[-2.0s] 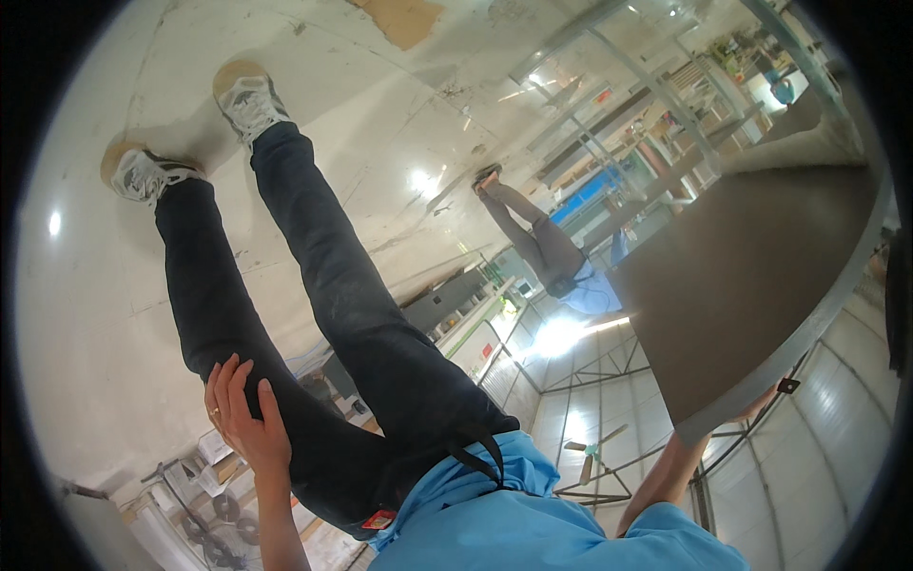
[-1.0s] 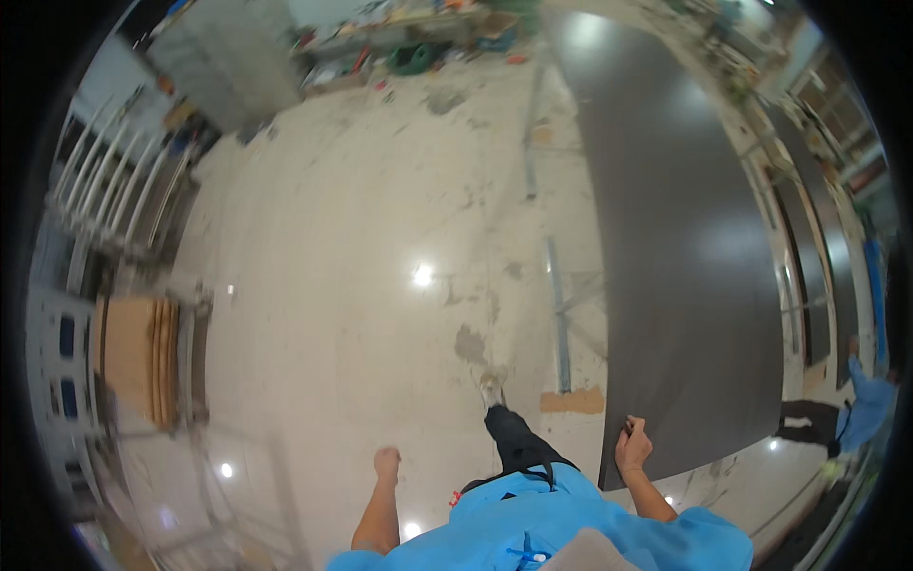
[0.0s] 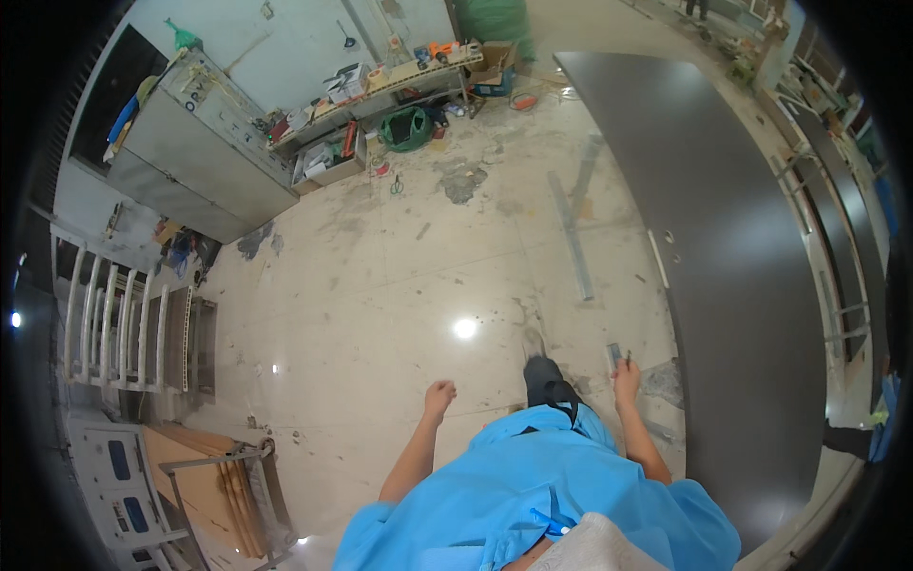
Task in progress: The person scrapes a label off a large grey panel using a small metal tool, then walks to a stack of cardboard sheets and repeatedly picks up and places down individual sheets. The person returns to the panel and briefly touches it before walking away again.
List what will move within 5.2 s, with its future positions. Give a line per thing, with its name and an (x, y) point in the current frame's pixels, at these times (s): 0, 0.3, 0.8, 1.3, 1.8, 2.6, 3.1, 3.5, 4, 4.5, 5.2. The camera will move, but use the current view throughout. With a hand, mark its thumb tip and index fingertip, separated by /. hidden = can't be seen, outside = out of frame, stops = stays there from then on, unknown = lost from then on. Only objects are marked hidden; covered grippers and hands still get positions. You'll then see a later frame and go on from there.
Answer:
small flat metal scraper tool: (628, 358) (591, 285) (494, 118) (490, 73) (447, 69) (407, 68) (407, 66) (407, 66) (407, 66) hidden hidden
left hand: (453, 384)/(453, 384) (452, 314)/(454, 316) (429, 244)/(428, 249) (486, 85)/(488, 91) (475, 53)/(475, 55) (407, 78)/(409, 78) (435, 86)/(431, 92) (445, 74)/(443, 78) (445, 9)/(449, 15) outside outside
right hand: (621, 357)/(617, 361) (586, 293)/(581, 296) (493, 126)/(496, 127) (501, 73)/(503, 75) (497, 51)/(497, 55) (505, 61)/(507, 67) (484, 47)/(487, 51) (489, 51)/(492, 57) (508, 60)/(509, 66) (510, 65)/(510, 70) (502, 68)/(502, 74)

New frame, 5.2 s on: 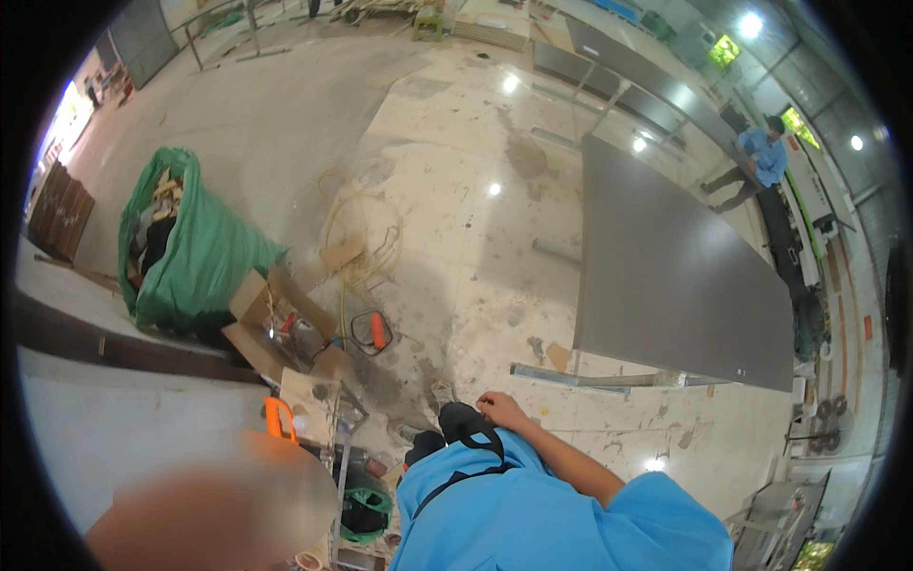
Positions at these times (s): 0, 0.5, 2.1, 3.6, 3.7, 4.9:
left hand: outside (254, 79)/outside (373, 156)/(374, 163) (206, 123)/(210, 126) (204, 124)/(207, 127) (88, 145)/(87, 146)
right hand: (478, 405)/(478, 405) (573, 302)/(589, 285) (602, 170)/(605, 175) (225, 63)/(227, 64) (219, 64)/(221, 65) (88, 138)/(88, 145)

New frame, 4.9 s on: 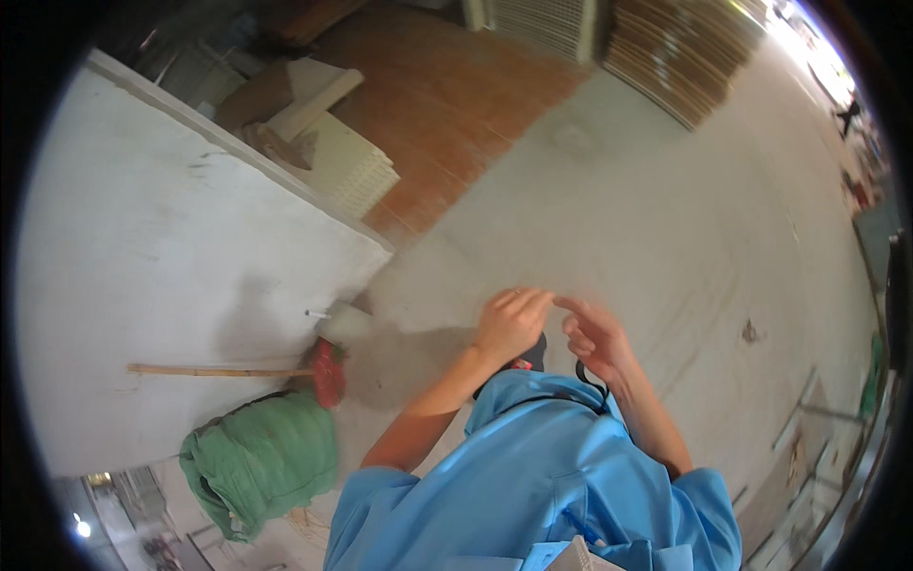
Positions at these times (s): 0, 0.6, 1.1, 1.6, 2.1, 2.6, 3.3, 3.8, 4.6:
bunch of long brown cardboard sheets: (257, 94) (257, 94) (257, 94) (257, 94) (257, 94) (256, 97) (253, 91) (254, 100) (253, 58)
left hand: (548, 306)/(552, 296) (498, 108)/(498, 102) (418, 67)/(416, 62) (339, 58)/(335, 56) (330, 113)/(335, 116) (347, 86)/(354, 88) (367, 72)/(375, 75) (345, 72)/(351, 76) (438, 65)/(438, 66)
right hand: (589, 301)/(561, 299) (529, 91)/(507, 102) (428, 38)/(416, 53) (345, 37)/(339, 49) (290, 88)/(291, 87) (293, 105)/(285, 106) (286, 111)/(283, 112) (291, 115)/(292, 116) (282, 27)/(279, 31)

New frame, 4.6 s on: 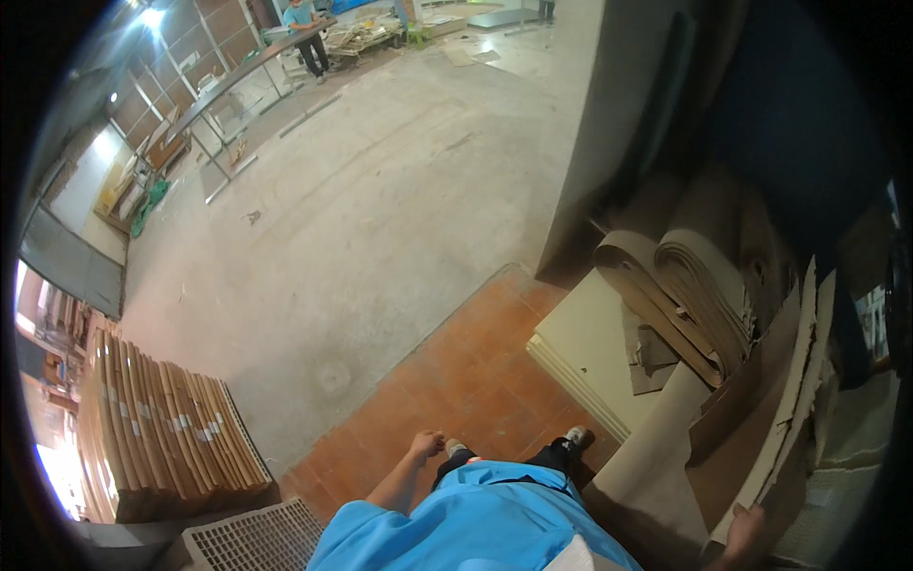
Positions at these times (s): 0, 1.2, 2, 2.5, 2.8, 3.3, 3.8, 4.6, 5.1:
bunch of long brown cardboard sheets: (770, 414) (489, 273) (246, 213) (259, 139) (263, 119) (283, 84) (338, 47) (421, 7) (467, 3)
left hand: (442, 431)/(444, 435) (292, 314)/(295, 318) (241, 199)/(244, 203) (240, 176)/(241, 179) (225, 198)/(227, 202) (275, 123)/(276, 128) (304, 96)/(305, 100) (420, 32)/(421, 34) (426, 34)/(426, 37)
right hand: (738, 511)/(744, 507) (403, 330)/(412, 339) (263, 231)/(268, 239) (264, 166)/(269, 170) (275, 132)/(277, 135) (303, 90)/(306, 94) (350, 64)/(351, 67) (428, 25)/(428, 27) (476, 18)/(476, 20)

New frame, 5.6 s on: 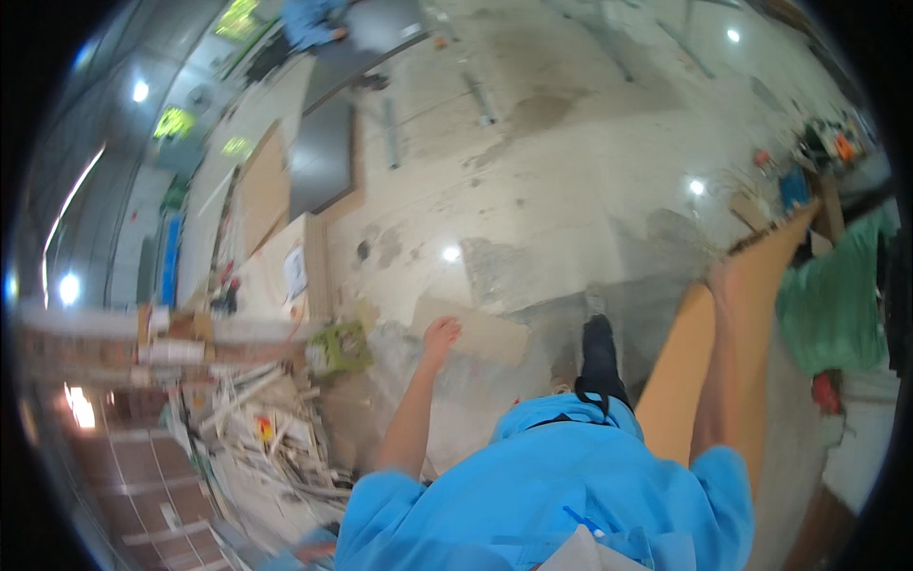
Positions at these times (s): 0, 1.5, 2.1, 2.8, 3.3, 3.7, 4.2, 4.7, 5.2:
bunch of long brown cardboard sheets: (735, 335) (696, 226) (704, 373) stops
left hand: (452, 328)/(455, 323) (454, 237)/(454, 242) (538, 218)/(537, 216) (506, 312)/(506, 311) (588, 329)/(584, 328) (716, 444)/(716, 438) (642, 549)/(642, 542) outside outside
right hand: (709, 257)/(713, 262) (544, 80)/(549, 78) (540, 470)/(538, 470) (557, 421)/(551, 420) (566, 477)/(564, 471) (516, 468)/(517, 462) (540, 542)/(541, 538) outside outside

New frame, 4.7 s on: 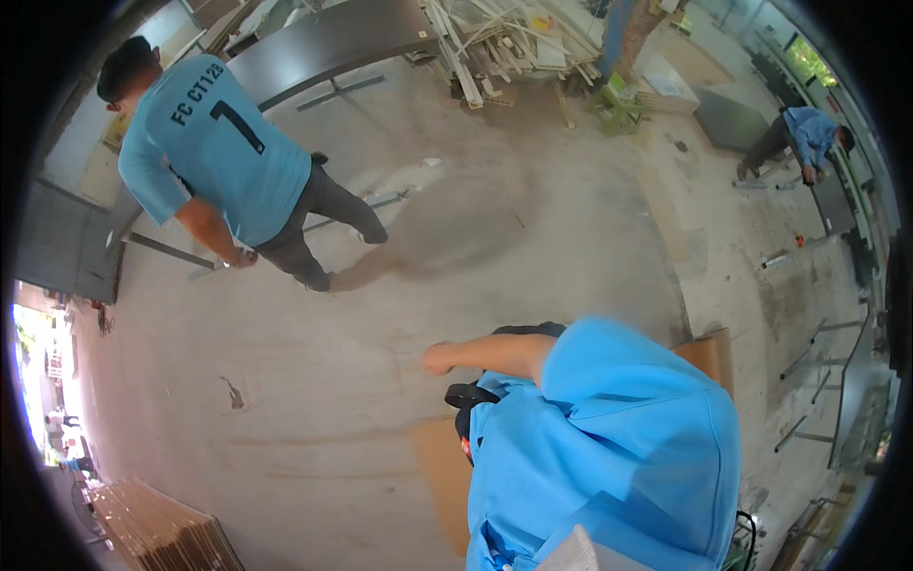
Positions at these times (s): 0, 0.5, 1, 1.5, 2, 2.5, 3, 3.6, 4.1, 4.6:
left hand: (451, 483)/(456, 478) (349, 510)/(348, 505) outside outside outside outside outside outside outside outside
right hand: (434, 373)/(432, 370) (453, 370)/(464, 369) (222, 498)/(224, 495) (307, 562)/(307, 559) outside outside outside outside unknown

